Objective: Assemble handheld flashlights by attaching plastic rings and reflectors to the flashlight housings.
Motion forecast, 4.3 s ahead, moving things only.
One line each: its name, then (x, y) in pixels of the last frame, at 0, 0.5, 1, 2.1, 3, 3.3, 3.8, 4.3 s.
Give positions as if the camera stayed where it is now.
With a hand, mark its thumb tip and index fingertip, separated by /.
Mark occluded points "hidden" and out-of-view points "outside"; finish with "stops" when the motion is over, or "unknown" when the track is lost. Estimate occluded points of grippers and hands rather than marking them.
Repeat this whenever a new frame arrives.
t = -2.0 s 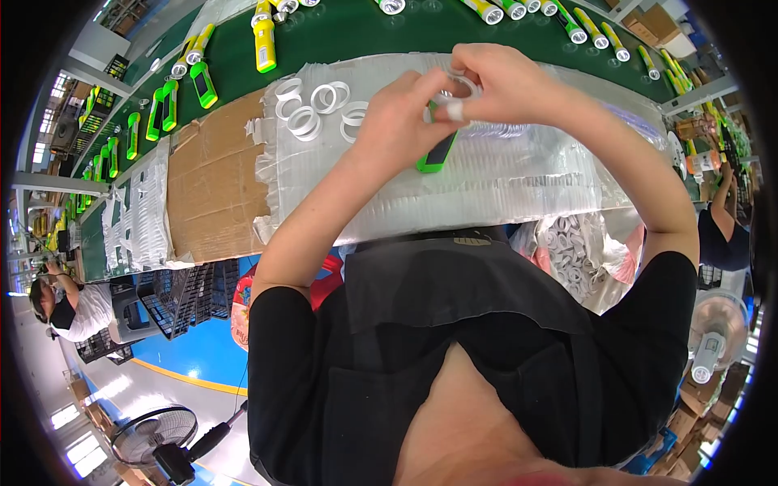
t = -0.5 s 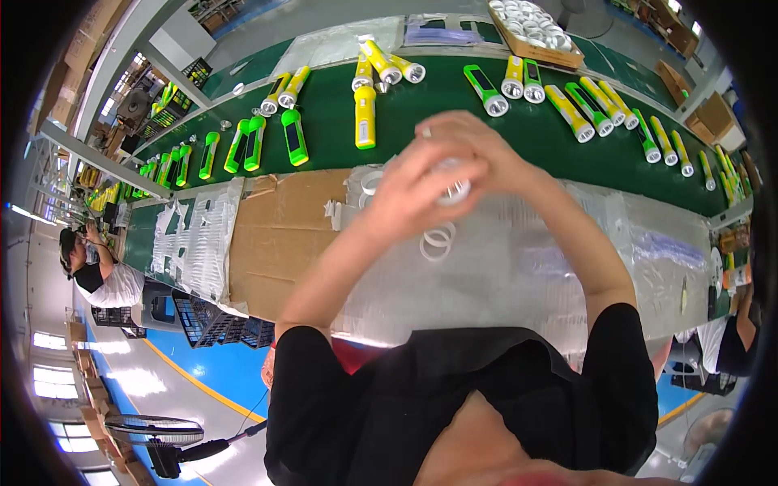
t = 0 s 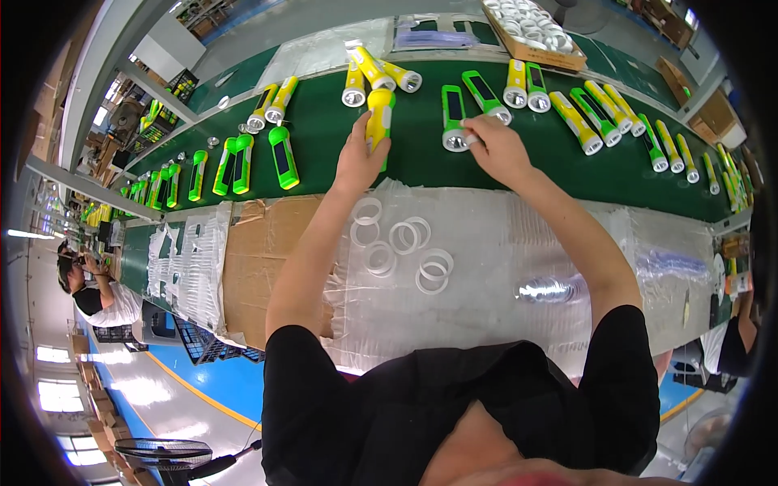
green and yellow flashlight: (453, 118) (498, 141) stops
green and yellow flashlight: (379, 122) (521, 321) (514, 384) (518, 368) (497, 306) (493, 309) (511, 326) (516, 326)
white plastic ring: (457, 140) (499, 205) stops
white plastic ring: (435, 264) (435, 264) (435, 264) (435, 264) (450, 239) (492, 283) (526, 294) (534, 296)
left hand: (388, 145)/(368, 117) (495, 251)/(491, 211) (529, 397)/(562, 338) (506, 336)/(526, 311) (456, 252)/(464, 218) (488, 304)/(493, 282) (515, 317)/(524, 283) (530, 312)/(531, 283)
right hand: (467, 137)/(461, 123) (519, 306)/(500, 281) (500, 355)/(492, 313) (522, 335)/(503, 310) (491, 282)/(486, 252) (488, 283)/(482, 254) (532, 295)/(534, 258) (535, 310)/(540, 272)

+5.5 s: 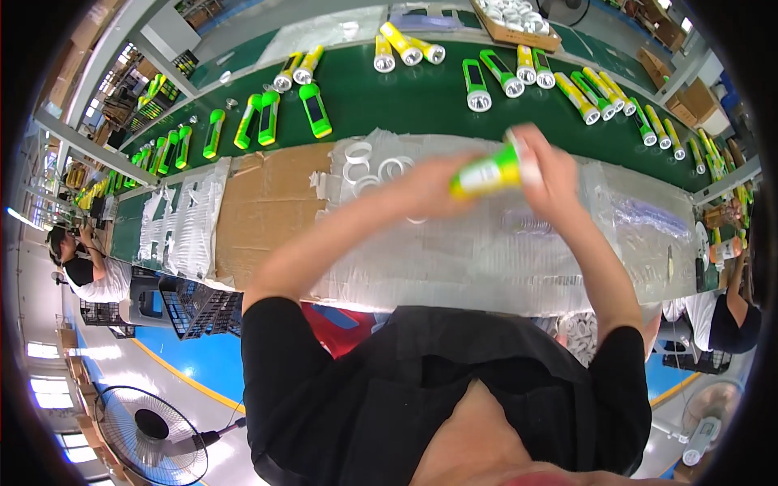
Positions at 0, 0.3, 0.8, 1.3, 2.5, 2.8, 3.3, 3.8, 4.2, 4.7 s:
green and yellow flashlight: (491, 171) (447, 111) (491, 165) (477, 201) (473, 210) (469, 207) (464, 238) (473, 237) (476, 226) (483, 233)
white plastic ring: (523, 162) hidden hidden hidden (487, 185) (478, 182) (467, 208) (477, 220) (483, 225) (490, 234)
left hand: (476, 208)/(486, 172) (435, 127)/(437, 99) (503, 194)/(488, 164) (503, 222)/(483, 166) (483, 212)/(489, 188) (472, 209)/(477, 182) (491, 218)/(483, 181) (496, 241)/(505, 205) (509, 233)/(500, 197) (497, 230)/(505, 210)
right hand: (517, 149)/(513, 139) (460, 88)/(470, 96) (486, 123)/(459, 95) (459, 196)/(460, 134) (485, 200)/(507, 177) (467, 200)/(490, 159) (439, 257)/(441, 228) (447, 259)/(448, 222) (446, 233)/(459, 207) (445, 242)/(466, 205)

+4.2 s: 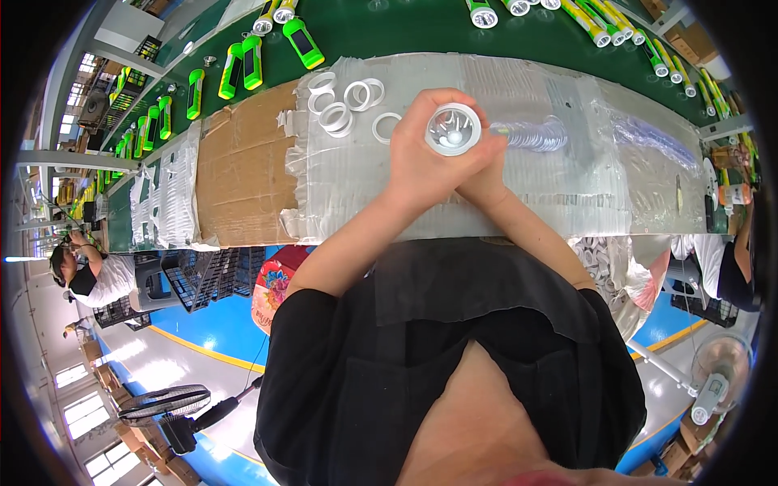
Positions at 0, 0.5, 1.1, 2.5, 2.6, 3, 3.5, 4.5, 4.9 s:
green and yellow flashlight: (453, 139) (460, 144) (464, 202) (463, 178) (461, 172) (459, 167) (463, 192) (466, 142) (463, 136)
white plastic ring: (452, 129) (461, 137) (466, 176) (454, 118) (444, 110) (446, 107) (468, 149) (474, 138) (467, 133)
left hand: (488, 140)/(472, 100) (471, 135)/(480, 114) (466, 194)/(499, 167) (468, 127)/(488, 118) (462, 118)/(479, 107) (467, 145)/(490, 116) (464, 199)/(502, 169) (489, 175)/(498, 128) (492, 157)/(480, 110)
right hand: (424, 151)/(435, 123) (422, 160)/(440, 117) (465, 254)/(439, 236) (462, 222)/(439, 204) (449, 206)/(431, 185) (447, 218)/(437, 191) (497, 250)/(468, 255) (441, 168)/(439, 131) (441, 165)/(440, 128)

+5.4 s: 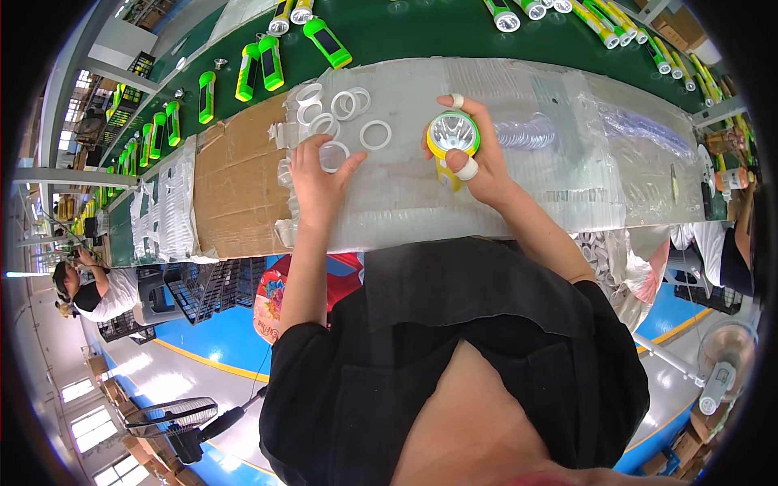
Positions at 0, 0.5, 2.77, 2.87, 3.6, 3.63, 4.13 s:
green and yellow flashlight: (452, 145) (447, 148) (464, 143) (464, 145) stops
white plastic ring: (310, 94) (310, 94) (475, 116) (475, 117) (483, 105) (486, 102) (491, 105)
left hand: (360, 151)/(329, 133) (430, 124)/(438, 100) (481, 153)/(467, 118) (481, 153)/(468, 118) (490, 137)/(475, 105) (489, 137)/(474, 105) (501, 142)/(489, 105)
right hand: (438, 154)/(439, 102) (433, 165)/(432, 112) (492, 132)/(485, 107) (495, 134)/(484, 107) (486, 119)/(502, 81) (487, 114)/(509, 78) (474, 119)/(508, 87)

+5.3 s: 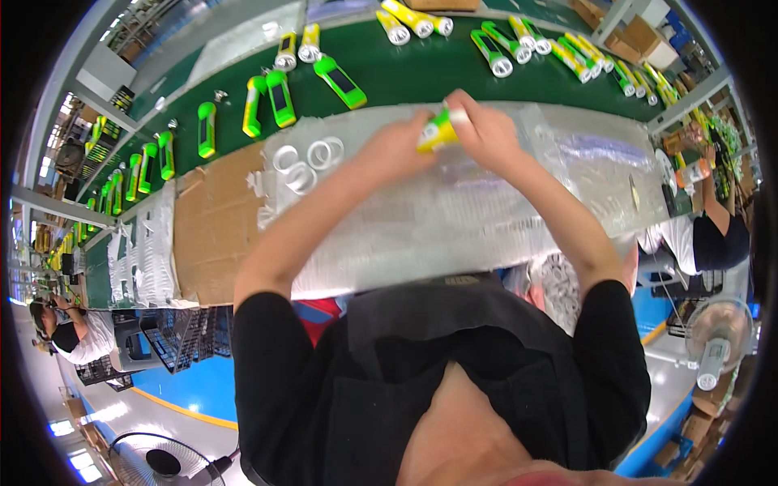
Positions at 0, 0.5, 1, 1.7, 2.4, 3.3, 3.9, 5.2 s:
green and yellow flashlight: (438, 131) (394, 46) (436, 52) stops
green and yellow flashlight: (340, 83) (340, 65) (403, 108) (439, 247) (498, 223) (408, 219) (407, 180) (429, 193)
white plastic ring: (459, 120) (420, 46) (452, 59) stops
white plastic ring: (349, 180) (349, 180) (349, 180) (349, 180) (349, 180) (349, 180) (381, 146) (432, 156)
left hand: (437, 154)/(433, 115) (382, 94)/(366, 73) (421, 185)/(425, 153) (432, 204)/(440, 188) (450, 183)/(445, 150) (405, 199)/(421, 173) (390, 177)/(380, 155) (441, 182)/(435, 152)
right hand: (450, 111)/(452, 107) (409, 43)/(430, 40) (399, 85)/(391, 97) (429, 220)/(411, 199) (501, 183)/(478, 175) (413, 194)/(398, 181) (396, 165)/(388, 141) (443, 176)/(446, 145)

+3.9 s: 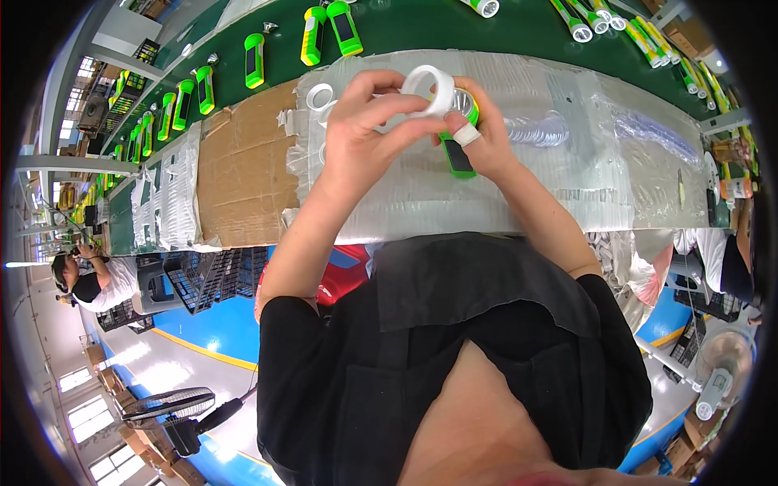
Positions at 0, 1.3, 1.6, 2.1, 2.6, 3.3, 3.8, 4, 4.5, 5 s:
green and yellow flashlight: (458, 134) (479, 145) (480, 143) (478, 143) (488, 120) outside (485, 14) stops
green and yellow flashlight: (344, 28) (344, 28) (344, 28) (344, 28) (344, 28) (373, 16) (486, 144) (488, 187) (504, 199) (559, 191)
white plastic ring: (427, 91) (485, 109) (486, 106) (491, 102) (519, 101) (469, 14) (482, 13) stops
left hand: (435, 126)/(426, 100) (492, 139)/(488, 104) (496, 130)/(494, 96) (491, 130)/(494, 96) (498, 152)/(499, 123) (406, 36)/(395, 28) (463, 87)/(466, 64) (470, 108)/(486, 117) (488, 156)/(512, 135) (499, 140)/(499, 109)
right hand: (442, 113)/(435, 86) (495, 133)/(501, 99) (481, 108)/(497, 71) (481, 108)/(501, 79) (502, 94)/(498, 72) (456, 14)/(476, 1) (474, 110)/(454, 111) (468, 174)/(452, 155) (491, 150)/(474, 133) (576, 145)/(550, 132)

